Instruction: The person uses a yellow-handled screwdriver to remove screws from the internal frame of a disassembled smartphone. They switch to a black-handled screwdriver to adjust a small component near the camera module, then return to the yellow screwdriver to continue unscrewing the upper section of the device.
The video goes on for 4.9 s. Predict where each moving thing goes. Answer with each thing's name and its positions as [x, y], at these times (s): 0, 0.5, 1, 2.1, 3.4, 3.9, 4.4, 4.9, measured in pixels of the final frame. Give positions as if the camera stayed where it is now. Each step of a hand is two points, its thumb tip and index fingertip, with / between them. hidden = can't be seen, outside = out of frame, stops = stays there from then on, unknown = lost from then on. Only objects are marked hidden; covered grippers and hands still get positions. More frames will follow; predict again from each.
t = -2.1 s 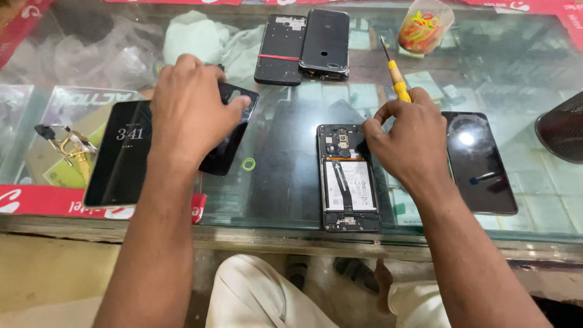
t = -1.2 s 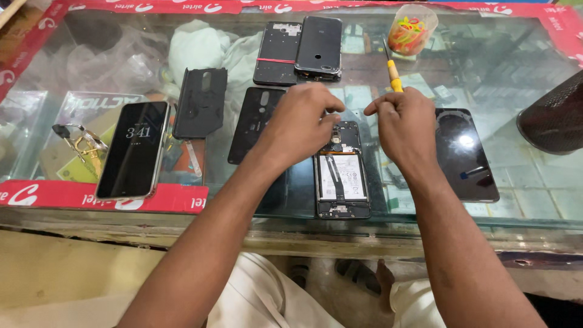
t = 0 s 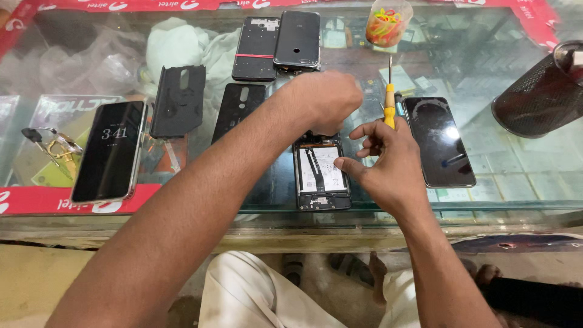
yellow-handled screwdriver: [389, 108] [381, 105] [378, 109] [378, 106] [375, 96] [373, 98] [381, 102] [380, 104]
left hand: [326, 120]/[329, 116] [325, 117]/[325, 113] [316, 121]/[328, 112] [325, 122]/[324, 115] [142, 111]/[146, 112] [98, 87]/[93, 85] [155, 115]/[153, 113] [136, 117]/[138, 120]
right hand: [337, 166]/[355, 142] [328, 164]/[347, 140] [325, 167]/[344, 145] [326, 161]/[345, 141] [327, 144]/[343, 130] [325, 145]/[340, 132] [331, 151]/[346, 136] [329, 148]/[346, 135]

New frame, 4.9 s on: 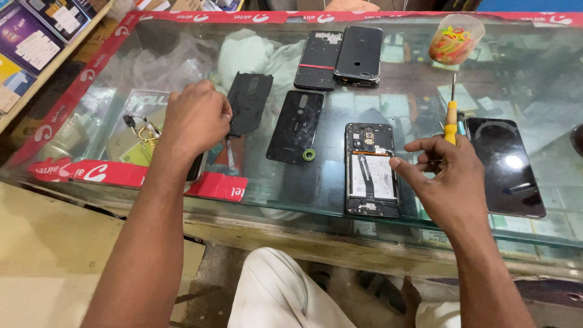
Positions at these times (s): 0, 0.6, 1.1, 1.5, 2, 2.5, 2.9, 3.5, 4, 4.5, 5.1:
yellow-handled screwdriver: [451, 125] [451, 126] [441, 135] [455, 96] [393, 49] [391, 69] [393, 67] [392, 74] [391, 74] [390, 76] [386, 74]
left hand: [223, 117]/[224, 120] [246, 116]/[247, 112] [364, 107]/[372, 98] [357, 114]/[367, 109] [356, 114]/[365, 112] [361, 116]/[369, 114] [363, 117]/[370, 114] [361, 124]/[367, 121] stops
right hand: [394, 161]/[411, 151] [418, 149]/[410, 148] [429, 147]/[449, 134] [448, 100]/[453, 91] [394, 49]/[407, 4] [389, 72]/[405, 39] [386, 71]/[408, 34] [383, 79]/[410, 42] [382, 77]/[410, 42] [385, 80]/[412, 47] [380, 81]/[404, 48]

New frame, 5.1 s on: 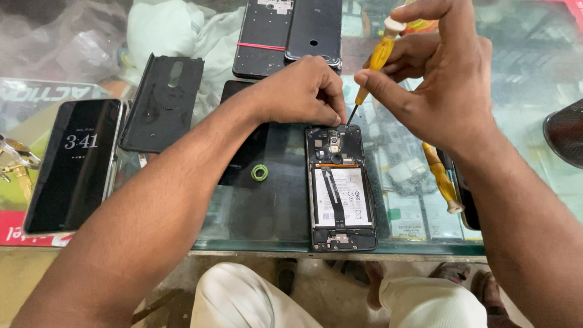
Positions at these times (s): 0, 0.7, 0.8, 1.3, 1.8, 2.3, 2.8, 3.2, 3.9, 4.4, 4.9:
yellow-handled screwdriver: [376, 62] [365, 80] [367, 75] [370, 70] [368, 72] [368, 75] [369, 71] [361, 69] [363, 72] [366, 73] [361, 74]
disassembled smartphone with exposed battery: [340, 187] [340, 187] [340, 187] [340, 187] [340, 187] [355, 187] [337, 185] stops
left hand: [336, 122]/[341, 120] [334, 124]/[342, 120] [333, 124]/[341, 120] [333, 123]/[340, 120] [333, 121]/[342, 118] [330, 125]/[339, 122] stops
right hand: [366, 71]/[408, 23] [361, 102]/[391, 46] [354, 101]/[390, 42] [358, 84]/[401, 38] [355, 92]/[396, 42] [363, 90]/[401, 40] [373, 80]/[398, 34] [354, 85]/[380, 31] [355, 98]/[388, 34] [359, 95]/[393, 39] [356, 95]/[381, 37]

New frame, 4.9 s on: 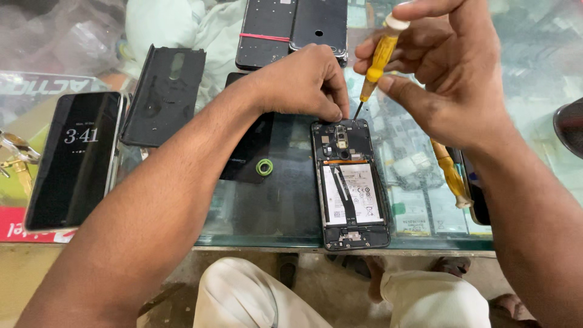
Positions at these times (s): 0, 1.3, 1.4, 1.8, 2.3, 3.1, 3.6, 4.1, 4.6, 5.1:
yellow-handled screwdriver: [378, 64] [396, 57] [396, 58] [402, 53] [415, 43] [412, 44] [409, 36] [404, 57] [395, 64] [399, 65]
left hand: [336, 118]/[345, 113] [337, 116]/[346, 113] [336, 117]/[345, 113] [337, 117]/[346, 112] [356, 118]/[351, 111] [164, 80]/[145, 64] [275, 43]/[272, 35] [342, 122]/[345, 113] stops
right hand: [371, 86]/[402, 22] [385, 68]/[426, 6] [389, 68]/[430, 8] [398, 66]/[445, 12] [412, 52]/[442, 22] [418, 55]/[460, 11] [416, 48]/[459, 5] [391, 69]/[436, 13] [378, 77]/[418, 26] [387, 79]/[419, 38]

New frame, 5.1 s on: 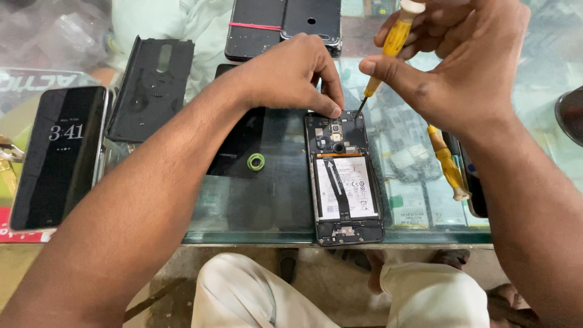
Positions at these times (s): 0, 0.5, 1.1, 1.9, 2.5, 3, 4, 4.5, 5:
yellow-handled screwdriver: [390, 50] [388, 61] [387, 65] [389, 67] [382, 65] [389, 57] [403, 59] [405, 55] [437, 36]
left hand: [334, 115]/[338, 106] [334, 114]/[339, 104] [333, 114]/[338, 107] [335, 113]/[341, 104] [333, 112]/[338, 104] [332, 112]/[338, 102] [334, 112]/[338, 104] [333, 112]/[338, 103] [354, 122]/[350, 106]
right hand: [378, 66]/[410, 20] [378, 73]/[416, 26] [375, 86]/[410, 33] [393, 70]/[421, 35] [371, 80]/[374, 34] [369, 71]/[376, 13] [386, 69]/[392, 11] [386, 64]/[397, 9] [419, 28]/[441, 5]

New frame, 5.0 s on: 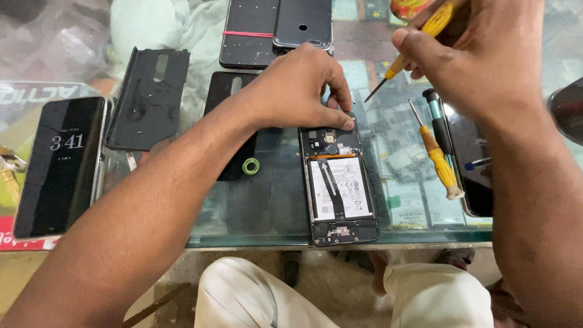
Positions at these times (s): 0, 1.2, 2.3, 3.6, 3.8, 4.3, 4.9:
yellow-handled screwdriver: [419, 42] [394, 58] [395, 63] [392, 163] stops
black and teal screwdriver: [440, 129] [440, 129] [440, 129] [440, 129] [430, 129] [448, 83] [398, 78]
left hand: [346, 125]/[342, 111] [335, 122]/[344, 110] [335, 123]/[344, 111] [331, 116]/[339, 106] stops
right hand: [403, 34]/[422, 13] [385, 64]/[395, 25] [386, 57]/[398, 16] [388, 178]/[394, 166] [426, 118]/[439, 114] [457, 39]/[457, 44] [437, 37]/[427, 39]

